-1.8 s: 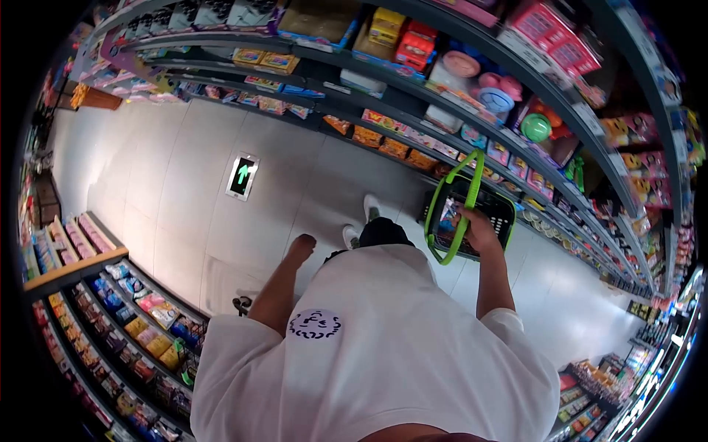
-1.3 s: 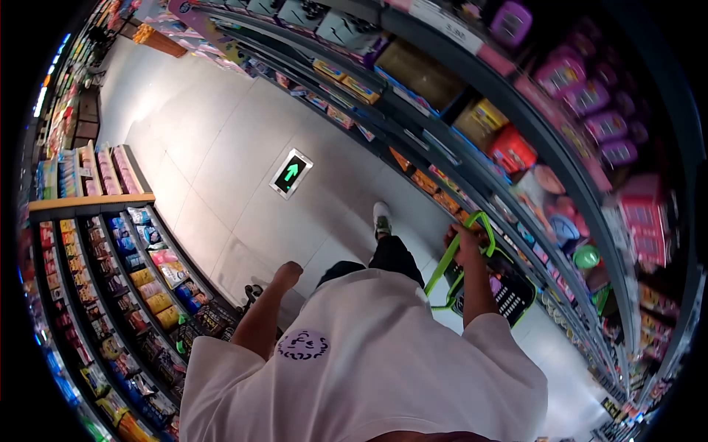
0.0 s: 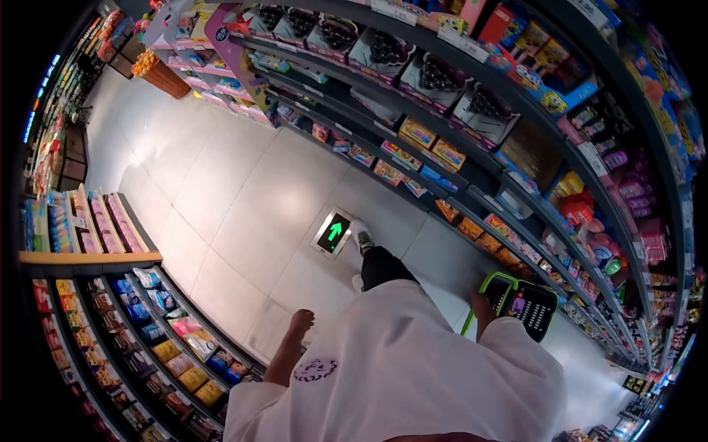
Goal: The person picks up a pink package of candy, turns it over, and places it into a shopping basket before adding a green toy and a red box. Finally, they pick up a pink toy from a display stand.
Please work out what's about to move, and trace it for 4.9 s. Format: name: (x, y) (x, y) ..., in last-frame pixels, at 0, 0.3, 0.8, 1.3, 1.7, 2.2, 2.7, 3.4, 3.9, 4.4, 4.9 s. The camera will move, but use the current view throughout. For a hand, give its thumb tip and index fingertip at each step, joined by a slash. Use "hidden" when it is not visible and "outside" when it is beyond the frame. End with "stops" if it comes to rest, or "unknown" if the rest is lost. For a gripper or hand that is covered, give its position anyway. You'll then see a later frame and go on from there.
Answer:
black shopping basket with green handle: (524, 307) (514, 297) (492, 276) (460, 264) (418, 251) (315, 196) (294, 154) (238, 147) (208, 121) (196, 112) (188, 111)
left hand: (312, 314)/(314, 316) (307, 266)/(310, 267) (284, 198)/(286, 198) (227, 198)/(230, 199) (192, 215)/(196, 216) (182, 184)/(185, 185) (156, 147)/(158, 147) (136, 142)/(137, 143) (134, 131)/(136, 132) (120, 115)/(122, 117) (126, 102)/(127, 104)
right hand: (469, 294)/(468, 300) (456, 278)/(456, 279) (405, 237)/(404, 241) (364, 219)/(365, 224) (320, 210)/(325, 211) (272, 151)/(273, 155) (254, 118)/(255, 121) (202, 114)/(206, 117) (169, 109)/(173, 112) (174, 85)/(174, 89) (172, 83)/(173, 86)

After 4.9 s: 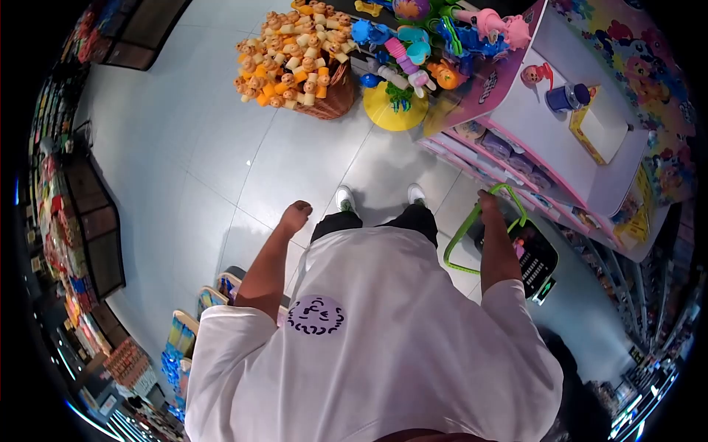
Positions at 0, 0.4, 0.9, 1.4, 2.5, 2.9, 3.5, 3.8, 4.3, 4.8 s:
black shopping basket with green handle: (524, 256) (501, 242) (468, 225) (437, 210) stops
orange toy hammer candy stick: hidden (482, 225) (482, 225) (482, 225) (482, 225) (482, 225) (482, 225) (482, 225) (482, 225) (429, 170)
left hand: (310, 208)/(310, 208) (286, 204)/(285, 204) (339, 224)/(338, 223) (355, 231)/(352, 230) (386, 254)/(383, 254) (353, 236)/(351, 233) (391, 215)/(386, 201) (392, 217)/(381, 205) (391, 222)/(379, 211) (390, 223)/(377, 209)
right hand: (477, 191)/(478, 196) (415, 178)/(419, 186) (372, 213)/(374, 211) (448, 270)/(446, 271) (444, 267)/(443, 268) (426, 252)/(426, 250) (437, 252)/(436, 253) (441, 235)/(441, 236) (431, 227)/(433, 227) (403, 187)/(403, 182)

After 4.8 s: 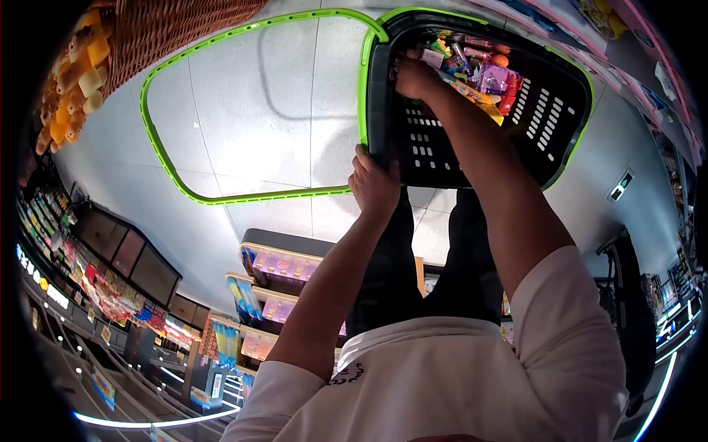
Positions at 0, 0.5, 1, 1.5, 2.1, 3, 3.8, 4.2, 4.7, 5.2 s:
orange toy hammer candy stick: (454, 86) (642, 274) (661, 353) hidden hidden hidden hidden hidden hidden hidden
left hand: (393, 164)/(358, 146) (394, 173)/(360, 150) (401, 193)/(377, 168) (505, 277)/(510, 261) (468, 432)/outside outside outside outside outside/(129, 439) unknown
right hand: (401, 79)/(398, 67) (452, 145)/(447, 139) (480, 220)/(476, 217) outside unknown

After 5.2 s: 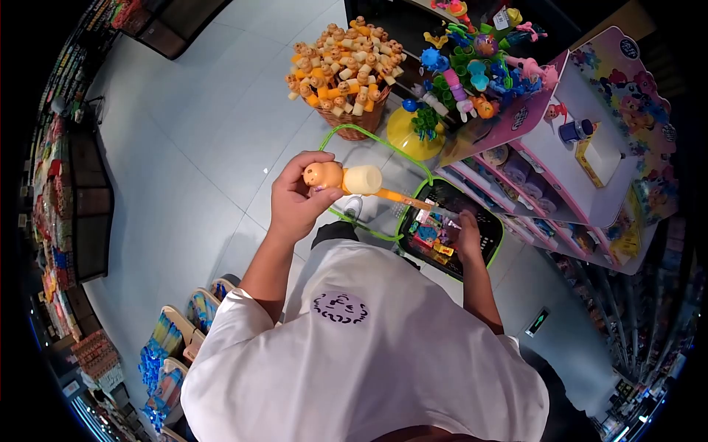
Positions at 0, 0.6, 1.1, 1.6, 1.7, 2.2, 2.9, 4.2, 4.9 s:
orange toy hammer candy stick: (400, 199) (277, 34) (308, 40) (318, 59) (316, 60) (329, 82) hidden hidden hidden
left hand: (339, 191)/(328, 156) (272, 36)/(261, 23) (308, 43)/(300, 29) (320, 58)/(311, 46) (321, 59)/(311, 49) (335, 88)/(328, 79) (315, 190)/(318, 190) (436, 262)/(435, 255) (413, 254)/(422, 244)
right hand: (461, 214)/(459, 209) (401, 223)/(408, 214) (406, 255)/(413, 254) (405, 238)/(408, 233) (406, 241)/(409, 236) (404, 244)/(408, 244) (409, 246)/(411, 247) (462, 260)/(460, 261) (439, 242)/(439, 245)

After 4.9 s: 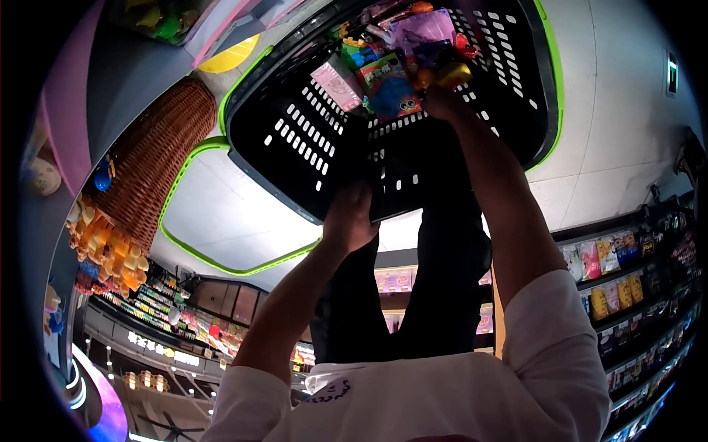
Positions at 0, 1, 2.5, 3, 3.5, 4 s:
red and blue game box: (388, 88) (379, 95) (367, 95) (381, 98) stops
right hand: (419, 101)/(428, 98) (388, 106)/(400, 99) (365, 119)/(370, 116) (421, 79)/(429, 71) (403, 79)/(407, 63) (406, 66)/(407, 62)

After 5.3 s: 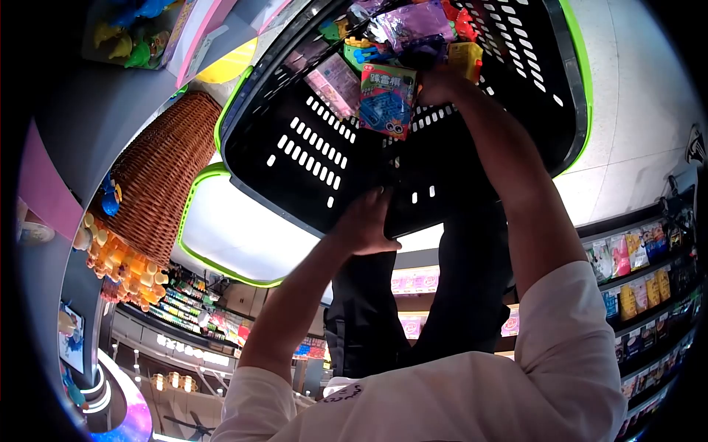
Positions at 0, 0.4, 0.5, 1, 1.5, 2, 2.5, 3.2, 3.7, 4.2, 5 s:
green toy with clear candy tube: (357, 51) (357, 51) (357, 51) (366, 54) (354, 81) (343, 90) (369, 236) outside hidden hidden hidden
orange and white candy egg: hidden hidden hidden hidden hidden (434, 102) (484, 385) hidden hidden hidden hidden
small pink box: (335, 85) (335, 85) (330, 71) outside stops
left hand: (395, 235)/(387, 189) (366, 111)/(357, 107) (360, 83)/(350, 72) (352, 63)/(365, 35) (343, 70)/(345, 61) (349, 120)/(352, 102) (392, 270)/(399, 251) outside unknown
right hand: (422, 100)/(418, 81) (412, 94)/(422, 85) (402, 84)/(411, 74) (396, 75)/(404, 58) (408, 77)/(413, 70) (426, 102)/(435, 98) (456, 255)/(441, 240) unknown

